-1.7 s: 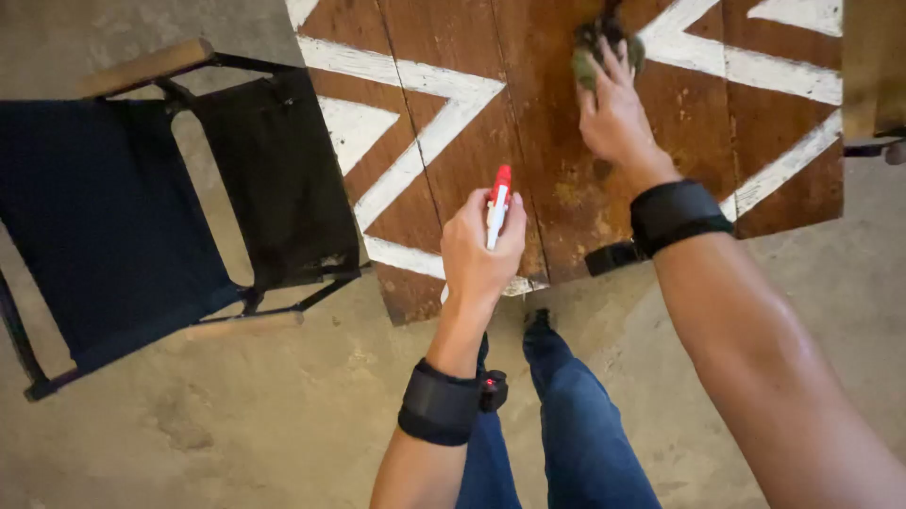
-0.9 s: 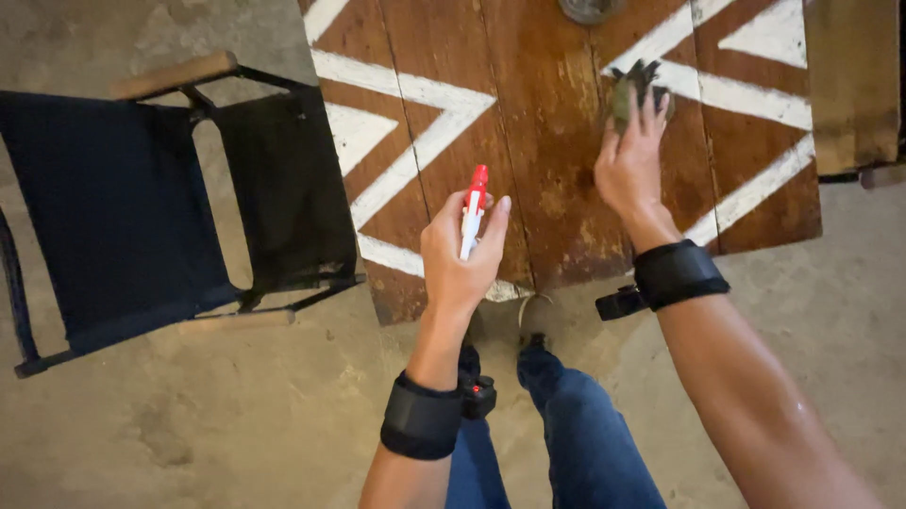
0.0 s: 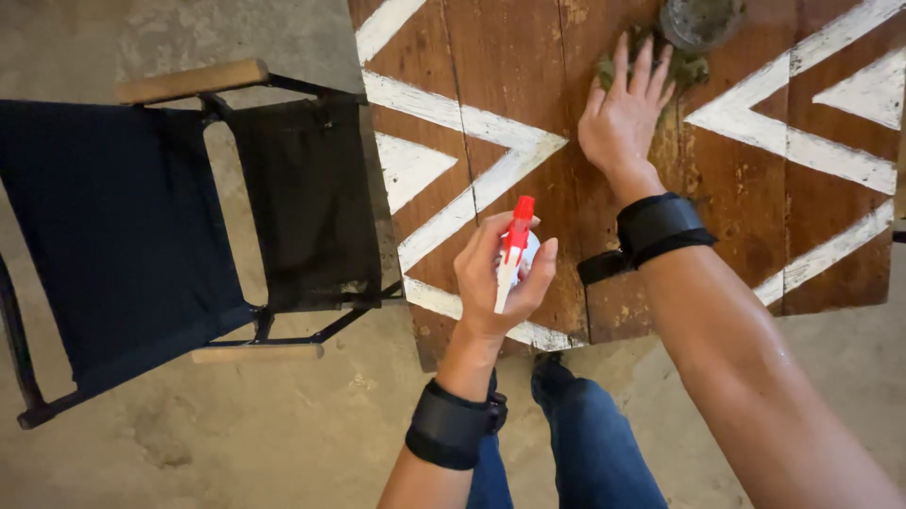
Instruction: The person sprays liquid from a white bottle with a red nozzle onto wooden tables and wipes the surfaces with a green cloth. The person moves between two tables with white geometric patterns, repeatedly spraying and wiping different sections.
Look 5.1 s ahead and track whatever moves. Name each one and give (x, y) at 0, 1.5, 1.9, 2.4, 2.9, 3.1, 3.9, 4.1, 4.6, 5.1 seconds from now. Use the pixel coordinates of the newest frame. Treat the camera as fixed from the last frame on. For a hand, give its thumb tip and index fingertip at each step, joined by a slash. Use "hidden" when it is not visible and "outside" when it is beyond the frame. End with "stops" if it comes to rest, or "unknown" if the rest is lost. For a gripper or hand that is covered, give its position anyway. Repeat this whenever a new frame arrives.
white spray bottle with red nozzle: (515, 252) (491, 241) (485, 236) (481, 239) (487, 256) (486, 255) (484, 251) (484, 264) (393, 255) (348, 278)
green cloth: (651, 65) (665, 87) (640, 70) (664, 61) (527, 120) (527, 142) (697, 122) (641, 143) (503, 118) (428, 95)
left hand: (551, 243)/(527, 218) (519, 224)/(505, 212) (512, 220)/(500, 205) (511, 223)/(496, 211) (511, 237)/(497, 219) (510, 237)/(499, 221) (511, 233)/(499, 223) (509, 246)/(495, 229) (408, 244)/(399, 223) (360, 261)/(358, 253)
right hand: (597, 85)/(627, 32) (622, 131)/(651, 85) (602, 104)/(620, 52) (626, 90)/(646, 40) (506, 181)/(490, 137) (510, 204)/(489, 166) (650, 156)/(671, 120) (589, 180)/(603, 134) (464, 163)/(462, 108) (397, 125)/(388, 81)

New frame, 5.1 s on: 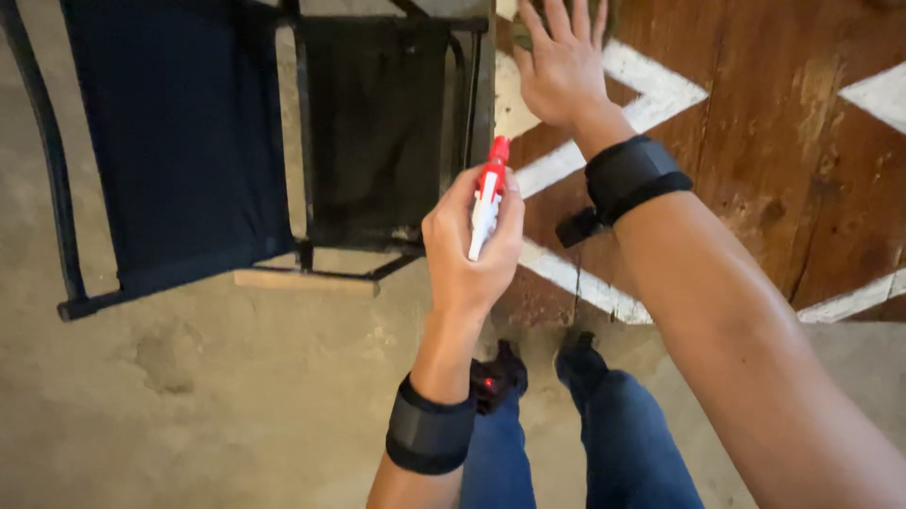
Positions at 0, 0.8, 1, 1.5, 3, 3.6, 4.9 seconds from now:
white spray bottle with red nozzle: (488, 199) (528, 247) (519, 260) (504, 281) (615, 337) (525, 352) (533, 365)
green cloth: (563, 20) (710, 88) (710, 85) (555, 118) (821, 126) (625, 167) (545, 205)
left hand: (510, 181)/(503, 173) (554, 228)/(549, 221) (544, 243)/(541, 237) (527, 266)/(523, 259) (641, 318)/(633, 304) (549, 332)/(546, 320) (555, 346)/(548, 331)
right hand: (518, 51)/outside (664, 130)/(684, 80) (660, 112)/(681, 70) (510, 176)/(501, 132) (777, 139)/(798, 98) (563, 192)/(575, 147) (523, 262)/(512, 224)

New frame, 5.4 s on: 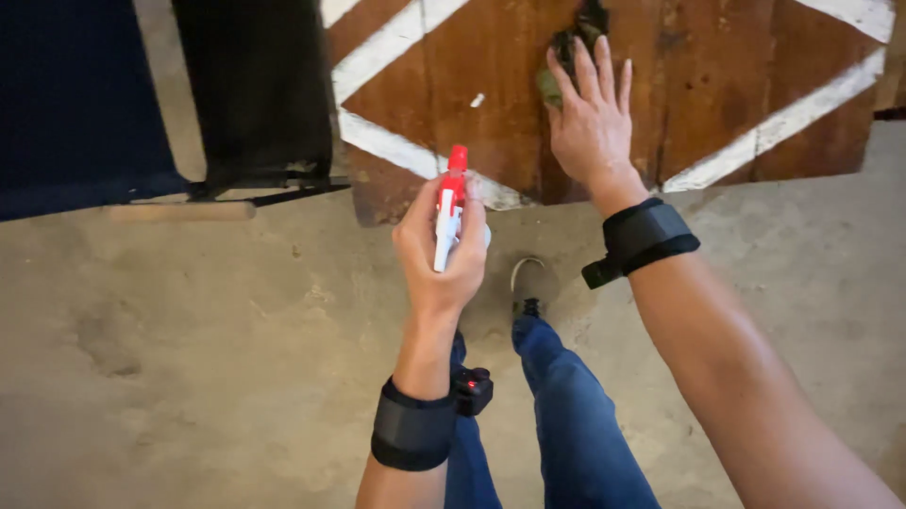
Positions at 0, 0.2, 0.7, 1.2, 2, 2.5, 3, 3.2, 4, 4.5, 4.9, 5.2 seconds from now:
white spray bottle with red nozzle: (450, 209) (474, 213) (396, 264) (325, 297) (435, 275) (509, 280) (444, 288) (410, 296) (282, 370) outside outside outside
green cloth: (573, 54) (642, 55) (575, 85) (406, 121) (505, 128) (642, 107) (572, 147) (515, 158) (390, 229) (615, 386) outside outside
left hand: (473, 193)/(472, 185) (496, 191)/(493, 180) (417, 240)/(419, 236) (339, 276)/(336, 266) (453, 258)/(447, 246) (531, 262)/(528, 254) (466, 268)/(468, 264) (426, 275)/(427, 269) (300, 346)/(305, 340) outside/(377, 496) outside outside
right hand: (553, 109)/(552, 53) (609, 106)/(621, 53) (525, 120)/(531, 80) (372, 161)/(362, 118) (494, 182)/(479, 141) (610, 152)/(616, 109) (526, 186)/(531, 152) (468, 195)/(470, 161) (400, 218)/(394, 207) (627, 388)/(638, 361) outside/(881, 508) outside

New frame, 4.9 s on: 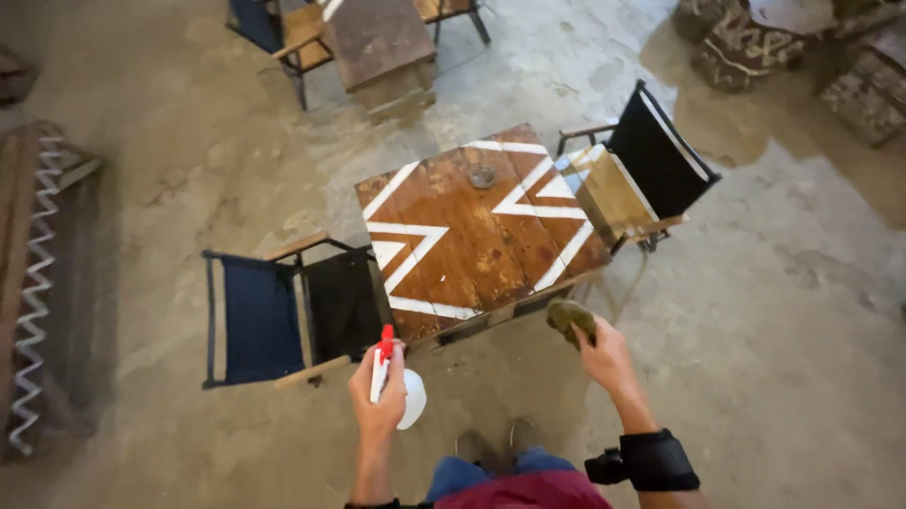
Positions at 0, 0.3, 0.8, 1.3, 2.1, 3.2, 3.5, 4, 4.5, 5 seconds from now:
white spray bottle with red nozzle: (394, 379) (383, 393) (306, 390) (165, 396) (91, 311) outside outside outside outside (58, 63)
green cloth: (571, 321) (573, 345) (533, 339) (427, 344) (351, 291) (202, 299) (151, 281) (103, 233) (154, 167) (166, 128)
left hand: (396, 352)/(399, 349) (380, 358)/(385, 354) (308, 360)/(317, 354) (172, 364)/(183, 358) (95, 282)/(109, 280) outside outside outside outside/(4, 102) (66, 52)/(76, 56)
right hand: (576, 328)/(580, 317) (585, 305)/(587, 297) (548, 328)/(546, 323) (447, 337)/(446, 325) (361, 286)/(366, 283) (204, 298)/(225, 287) (151, 275)/(174, 266) (97, 229)/(122, 226) (153, 159)/(173, 158) (165, 124)/(181, 126)

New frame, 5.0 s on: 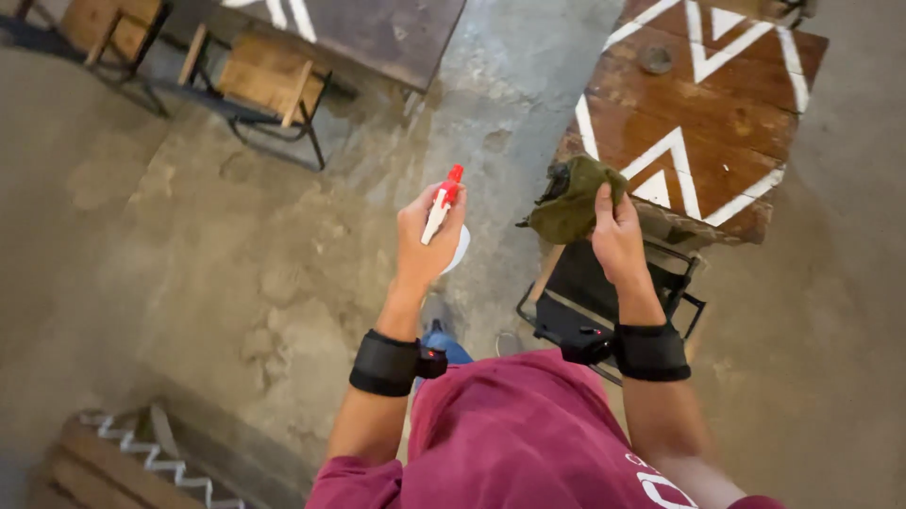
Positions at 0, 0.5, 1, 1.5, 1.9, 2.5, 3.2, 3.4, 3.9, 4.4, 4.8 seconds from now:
white spray bottle with red nozzle: (446, 221) (382, 131) (418, 109) (510, 87) (542, 109) (574, 113) (589, 102) (592, 84) (606, 36) (608, 7) (618, 9)
green cloth: (573, 201) (522, 184) (562, 189) (601, 171) (596, 184) (598, 184) (620, 175) (619, 164) (618, 106) (616, 49) (630, 53)
left hand: (461, 195)/(459, 193) (402, 121)/(402, 117) (441, 95)/(440, 98) (527, 79)/(524, 81) (559, 110)/(554, 106) (588, 111)/(578, 114) (602, 102)/(595, 101) (607, 85)/(601, 84) (619, 34)/(614, 35) (619, 7)/(616, 7) (630, 8)/(626, 9)
right hand: (605, 187)/(588, 184) (549, 176)/(550, 169) (570, 187)/(584, 178) (614, 167)/(621, 159) (608, 184)/(619, 178) (610, 187)/(614, 185) (633, 177)/(636, 173) (635, 166)/(636, 163) (630, 104)/(632, 101) (621, 46)/(626, 39) (637, 50)/(651, 46)

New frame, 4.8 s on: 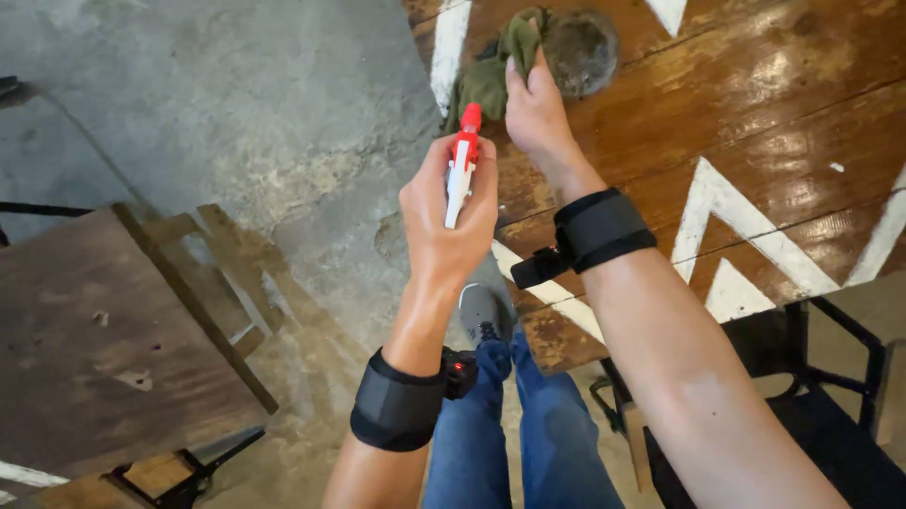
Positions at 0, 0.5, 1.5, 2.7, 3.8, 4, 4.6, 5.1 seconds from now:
white spray bottle with red nozzle: (462, 167) (529, 156) (656, 132) (674, 124) (516, 72) (505, 76) (495, 102) (413, 72)
green cloth: (498, 71) (623, 66) (670, 91) (700, 86) (610, 110) (620, 106) (633, 96) outside
round glass ashtray: (579, 54) (722, 71) (780, 57) (794, 20) stops
left hand: (487, 149)/(475, 143) (559, 134)/(544, 129) (690, 117)/(670, 112) (710, 109)/(686, 111) (557, 49)/(522, 76) (544, 54)/(507, 87) (529, 83)/(496, 125) (452, 33)/(426, 42)
right hand: (508, 61)/(523, 19) (668, 46)/(674, 14) (719, 80)/(709, 65) (725, 82)/(710, 59) (641, 87)/(629, 71) (649, 84)/(638, 67) (666, 73)/(654, 55) outside

